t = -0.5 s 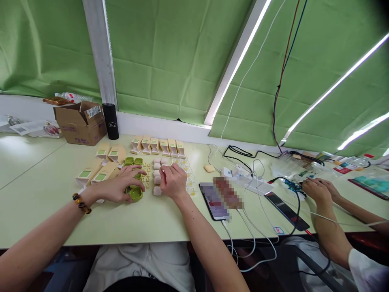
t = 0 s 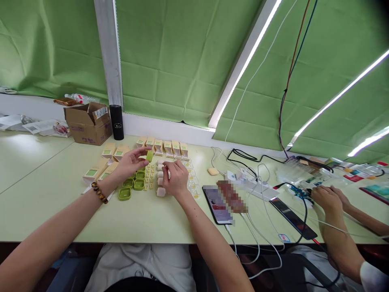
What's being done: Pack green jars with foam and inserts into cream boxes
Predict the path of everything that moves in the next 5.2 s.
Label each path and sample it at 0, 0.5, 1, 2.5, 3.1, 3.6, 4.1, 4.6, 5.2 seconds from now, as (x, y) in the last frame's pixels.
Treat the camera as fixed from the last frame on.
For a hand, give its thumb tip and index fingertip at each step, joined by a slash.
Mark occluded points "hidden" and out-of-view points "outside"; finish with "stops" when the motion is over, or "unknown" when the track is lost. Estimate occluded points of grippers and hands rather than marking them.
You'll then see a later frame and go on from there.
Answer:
green square jar: (150, 156) (148, 160) (145, 161) (150, 168) (153, 168) (148, 165) (143, 162) (147, 164) (147, 162)
left hand: (151, 162)/(151, 149) (144, 161)/(148, 157) (139, 155)/(149, 161) (155, 173)/(155, 160) (155, 174)/(153, 160) (152, 172)/(146, 160) (146, 167)/(144, 156) (151, 169)/(149, 157) (149, 167)/(146, 157)
right hand: (165, 168)/(163, 166) (163, 171)/(161, 164) (162, 173)/(160, 165) (157, 175)/(154, 168) (157, 175)/(156, 168) (165, 171)/(162, 166) (152, 188)/(153, 188) stops

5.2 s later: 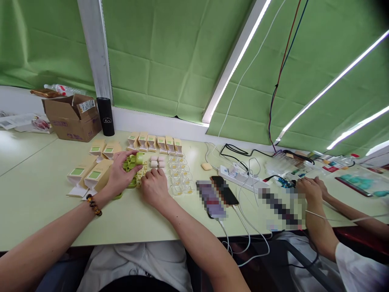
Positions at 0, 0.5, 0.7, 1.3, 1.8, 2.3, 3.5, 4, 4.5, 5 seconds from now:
green square jar: (139, 158) (137, 157) (138, 157) (140, 159) (144, 163) (147, 167) stops
left hand: (141, 164)/(138, 153) (140, 163)/(136, 151) (140, 163)/(136, 151) (141, 164)/(137, 153) (145, 169)/(142, 156) (147, 174)/(145, 160) (148, 176)/(146, 163) (146, 172)/(145, 160) (148, 172)/(146, 160) (141, 166)/(140, 167)
right hand: (146, 186)/(145, 184) (150, 177)/(147, 176) (154, 171)/(150, 169) (157, 166)/(156, 162) (156, 166)/(154, 162) (153, 170)/(148, 167) (150, 169)/(145, 172) (152, 171)/(144, 165) (150, 173)/(148, 159) (149, 172)/(149, 161)

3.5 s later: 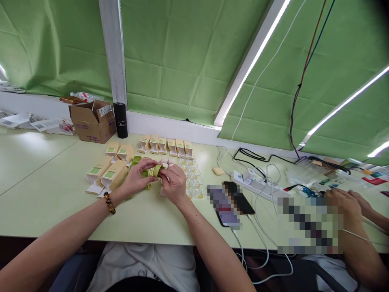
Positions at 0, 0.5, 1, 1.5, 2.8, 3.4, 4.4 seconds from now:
left hand: (159, 178)/(158, 165) (158, 174)/(157, 162) (159, 174)/(157, 162) (152, 167)/(152, 169) (155, 174)/(157, 161) stops
right hand: (161, 171)/(156, 173) (163, 173)/(156, 167) (161, 175)/(160, 162) (160, 174)/(161, 163) (164, 174)/(161, 161) (163, 175)/(157, 169) (163, 175)/(156, 171)

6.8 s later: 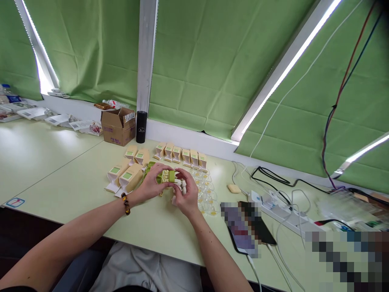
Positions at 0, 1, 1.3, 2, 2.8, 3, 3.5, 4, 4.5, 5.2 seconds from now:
green square jar: (171, 176) (164, 164) (164, 164) (167, 168) (170, 170) (170, 172) (171, 176) (172, 177) (172, 176) (169, 174)
white foam piece: hidden (177, 178) (186, 172) (183, 174) (183, 173) (181, 174) (178, 177) (178, 178) (177, 177) (174, 177)
left hand: (174, 183)/(172, 170) (164, 167)/(163, 157) (164, 168)/(164, 158) (166, 171)/(168, 162) (170, 176)/(168, 165) (171, 179)/(169, 167) (171, 182)/(173, 169) (171, 183)/(173, 171) (173, 183)/(174, 171) (171, 176)/(174, 169)
right hand: (176, 184)/(178, 170) (177, 184)/(177, 178) (188, 175)/(185, 168) (179, 177)/(184, 169) (182, 178)/(185, 169) (181, 177)/(181, 170) (178, 177)/(175, 173) (178, 178)/(175, 176) (177, 177)/(173, 175) (174, 182)/(176, 170)

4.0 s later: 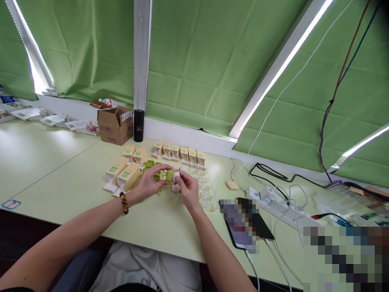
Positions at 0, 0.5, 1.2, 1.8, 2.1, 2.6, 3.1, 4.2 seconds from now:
white foam piece: (176, 176) (175, 176) (172, 175) (170, 175) stops
left hand: (170, 182)/(171, 170) (171, 182)/(171, 169) (169, 175)/(172, 168) (170, 174)/(173, 173) (172, 175)/(176, 173) (171, 174)/(173, 170) (174, 180)/(174, 171) (174, 178)/(169, 179)
right hand: (176, 176)/(173, 174) (175, 175)/(171, 174) (172, 180)/(174, 168) (170, 179)/(167, 168) (170, 181)/(167, 171) (170, 181)/(168, 170) stops

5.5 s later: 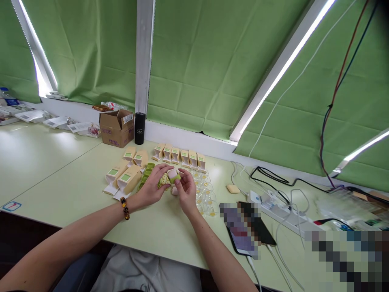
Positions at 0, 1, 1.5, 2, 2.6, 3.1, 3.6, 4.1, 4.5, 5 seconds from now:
green square jar: (174, 178) (166, 169) (162, 165) (163, 165) (158, 163) (157, 163) (159, 164) (159, 164) (159, 165) (167, 171)
small yellow insert: hidden hidden hidden hidden hidden hidden hidden hidden (158, 160) (165, 165)
white foam piece: (172, 174) (167, 174) (161, 170) (162, 170) (158, 168) (158, 168) (158, 169) (158, 169) (160, 169) (168, 176)
clear plastic cover with yellow spot: hidden hidden (198, 209) (199, 210) (176, 173) (173, 176) (172, 178) (172, 177) (172, 179) (168, 183)
left hand: (169, 183)/(173, 169) (163, 171)/(166, 171) (158, 166)/(161, 168) (158, 166)/(161, 170) (154, 164)/(158, 167) (153, 163)/(157, 167) (153, 164)/(156, 168) (154, 164)/(156, 168) (156, 166)/(157, 162) (163, 173)/(167, 166)
right hand: (176, 179)/(179, 170) (201, 172)/(200, 168) (206, 198)/(202, 196) (206, 209)/(202, 212) (181, 172)/(182, 172) (178, 177)/(184, 168) (171, 188)/(176, 174) (174, 184)/(182, 172) (177, 178)/(181, 173) (173, 179)/(175, 175)

